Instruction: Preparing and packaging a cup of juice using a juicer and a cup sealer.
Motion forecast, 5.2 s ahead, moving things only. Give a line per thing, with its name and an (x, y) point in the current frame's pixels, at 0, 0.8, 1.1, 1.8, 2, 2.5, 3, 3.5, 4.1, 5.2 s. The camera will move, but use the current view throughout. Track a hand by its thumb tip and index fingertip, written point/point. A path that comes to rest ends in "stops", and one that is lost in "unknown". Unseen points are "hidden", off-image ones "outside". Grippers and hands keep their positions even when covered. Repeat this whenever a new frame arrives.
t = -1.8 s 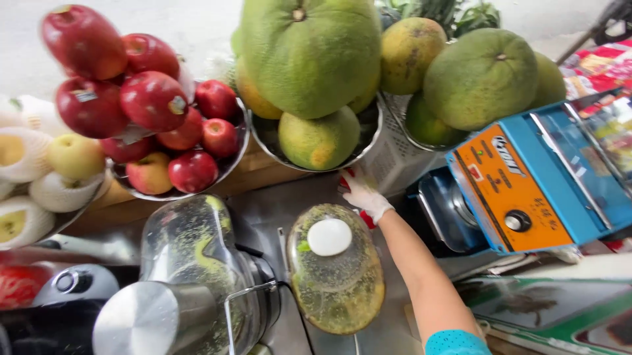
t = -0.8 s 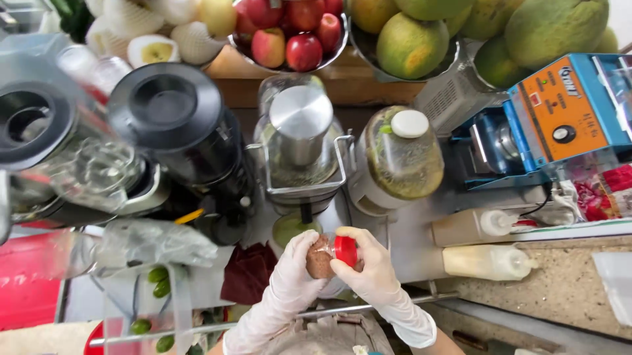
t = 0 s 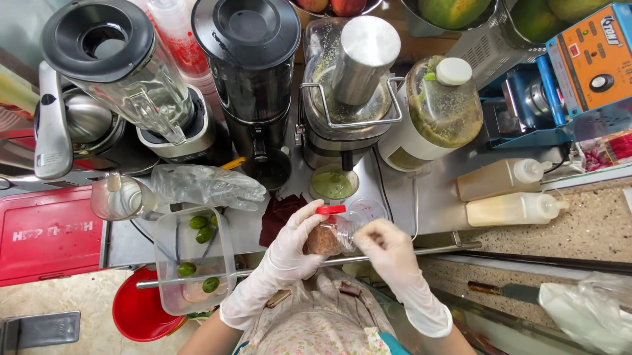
small clear jar of brown seasoning: (327, 238) (323, 233) (325, 232) (322, 226) (325, 229) (350, 276) (346, 244) (370, 221) hidden hidden
red jar lid: (331, 209) (325, 204) (327, 205) (322, 202) (327, 206) (366, 258) (372, 244) (395, 213) hidden hidden
small white spoon: (351, 238) (342, 236) (348, 239) (386, 220) (362, 231) (374, 284) hidden hidden hidden hidden
stainless steel juicer: (346, 104) (346, 104) (346, 104) (346, 104) (346, 104) (346, 104) (346, 104) (346, 104) (346, 104) (338, 127)
left hand: (322, 253)/(326, 214) (330, 249)/(321, 211) (331, 249)/(323, 211) (326, 241)/(318, 207) (329, 247)/(324, 210) (348, 301)/(360, 265) (348, 267)/(352, 231) (370, 244)/(370, 194) (381, 93)/(365, 35) (381, 87)/(361, 50)
right hand: (358, 232)/(361, 234) (354, 237)/(352, 233) (359, 239)/(354, 239) (399, 226)/(399, 226) (380, 232)/(379, 232) (361, 249)/(350, 251) (370, 260)/(369, 221) (376, 221)/(379, 198) (432, 135)/(446, 136) unknown

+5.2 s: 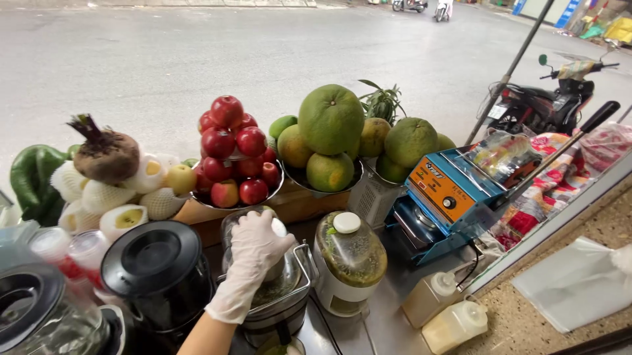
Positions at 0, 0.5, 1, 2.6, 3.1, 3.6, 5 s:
translucent juice jug: (281, 349) outside outside hidden hidden (278, 333) (228, 310)
stainless steel juicer: (267, 281) (267, 269) (263, 275) (264, 265) (266, 265) (268, 261) (263, 260)
left hand: (290, 239)/(268, 217) (303, 240)/(284, 218) (304, 236)/(282, 223) (305, 240)/(287, 221) (307, 240)/(288, 219) (310, 237)/(292, 219) (304, 236)/(285, 219)

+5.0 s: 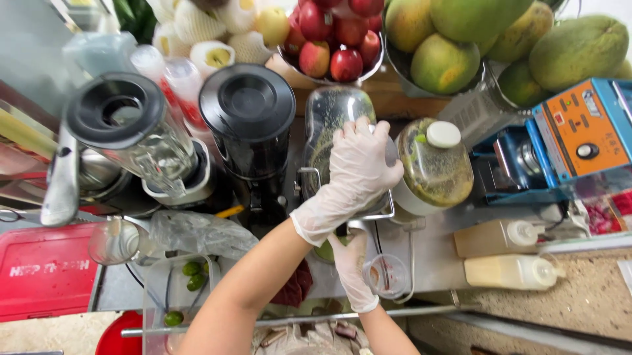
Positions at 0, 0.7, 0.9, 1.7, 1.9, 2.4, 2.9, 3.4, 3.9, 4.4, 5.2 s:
clear plastic cup with red print: (385, 275) (385, 275) (385, 275) (396, 289) (405, 286) (301, 282) (309, 262) (300, 262) (311, 287) (126, 330) (69, 289)
translucent juice jug: (331, 248) (329, 252) (322, 256) (339, 251) (341, 254) (372, 261) (350, 237) (343, 254) (362, 236) (342, 215) (328, 247)
stainless steel juicer: (346, 173) (343, 176) (340, 182) (345, 160) stops
left hand: (397, 161)/(382, 131) (390, 142)/(377, 109) (388, 146)/(375, 111) (393, 318)/(384, 290) (406, 320)/(388, 291) (309, 310)/(290, 286) (324, 286)/(288, 224) (323, 284)/(286, 217) (324, 312)/(290, 248) (156, 347)/(80, 317) (98, 310)/(36, 273)
right hand: (326, 233)/(351, 227) (341, 226)/(339, 229) (337, 232)/(333, 233) (334, 278)/(336, 277) (336, 282)/(338, 280) (377, 300)/(380, 301) (354, 285)/(361, 278) (376, 290)/(365, 287) (365, 279)/(366, 275) (351, 232)/(358, 224) (186, 339)/(192, 317)

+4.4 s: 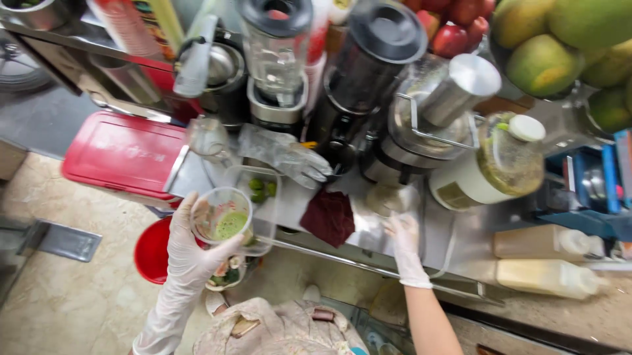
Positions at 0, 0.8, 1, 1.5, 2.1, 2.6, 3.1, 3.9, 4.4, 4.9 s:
clear plastic cup with red print: (222, 217) (168, 180) (160, 210) stops
translucent juice jug: (391, 199) (378, 219) (378, 219) (378, 219) hidden hidden hidden hidden hidden hidden
red cooler lid: (126, 155) (126, 155) (126, 155) (126, 155) (142, 160) (122, 122) (129, 104) stops
translucent plastic ice scoop: hidden hidden hidden hidden hidden hidden hidden (105, 184) (109, 187) (90, 181)
left hand: (238, 240)/(192, 195) (180, 204)/(143, 158) (122, 161)/(86, 134) outside outside (45, 122)/(28, 82) (39, 218)/(41, 172) (67, 212)/(59, 173) (80, 218)/(71, 179) (81, 208)/(64, 173)
right hand: (393, 217)/(400, 213) (234, 257)/(243, 240) (199, 266)/(199, 259) (161, 213)/(171, 219) (128, 190)/(128, 189) (128, 185)/(145, 187) (123, 176)/(128, 172) (109, 175)/(106, 176) (127, 175)/(124, 177) (117, 175)/(113, 174)

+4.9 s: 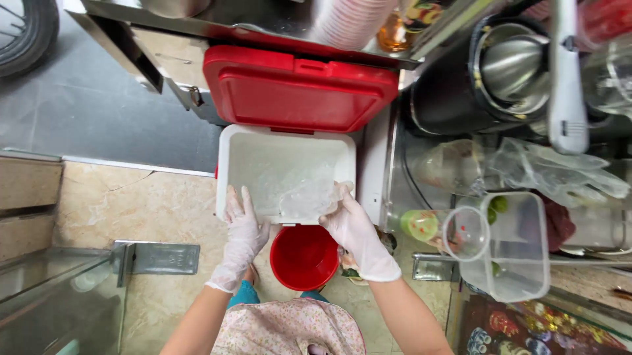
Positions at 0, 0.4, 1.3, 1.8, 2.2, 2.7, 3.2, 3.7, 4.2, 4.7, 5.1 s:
clear plastic cup with red print: (446, 231) (446, 231) (228, 246) (118, 251) (133, 248) (171, 231) (271, 187) (299, 185) (236, 200) (145, 251) (156, 250)
translucent plastic ice scoop: (311, 199) (519, 237) (299, 168) (256, 174) (229, 178) (248, 184) (290, 172) (295, 152) (282, 153) (296, 196) (251, 197)
left hand: (266, 222)/(242, 188) (467, 265)/(457, 197) (244, 261)/(195, 226) (136, 260)/(74, 233) (149, 259)/(96, 228) (188, 244)/(136, 208) (283, 200)/(250, 154) (324, 200)/(313, 151) (252, 215)/(208, 160) (171, 263)/(111, 230) (178, 265)/(125, 229)
right hand: (347, 188)/(332, 185) (582, 240)/(556, 225) (319, 160)/(315, 154) (237, 149)/(237, 147) (228, 165)/(227, 167) (260, 162)/(250, 165) (314, 155)/(307, 152) (345, 143)/(325, 131) (319, 148)/(307, 139) (300, 182)/(303, 181) (263, 181)/(261, 181)

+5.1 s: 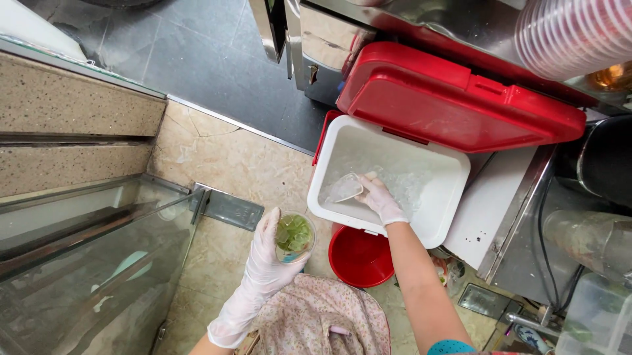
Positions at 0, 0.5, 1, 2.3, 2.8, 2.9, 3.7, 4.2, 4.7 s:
clear plastic cup with red print: (292, 236) (345, 216) (410, 259) (582, 311) (583, 330) stops
translucent plastic ice scoop: (345, 188) (409, 209) (467, 225) hidden hidden hidden hidden hidden hidden
plastic pitcher with white handle: hidden hidden hidden (416, 84) (416, 84) (416, 84) (416, 84) (388, 104) (399, 101)
left hand: (304, 253)/(274, 210) (351, 230)/(336, 185) (415, 272)/(404, 217) (564, 325)/(609, 271) (562, 300)/(584, 253) (507, 239)/(500, 192) (435, 42)/(424, 47) (432, 50)/(419, 45) (442, 37)/(425, 30)
right hand: (362, 177)/(359, 175) (448, 205)/(431, 191) (514, 235)/(498, 225) (441, 319)/(447, 304) (456, 317)/(452, 303) (442, 305)/(438, 290) (400, 135)/(429, 118) (407, 111)/(414, 101) (412, 111)/(414, 102)

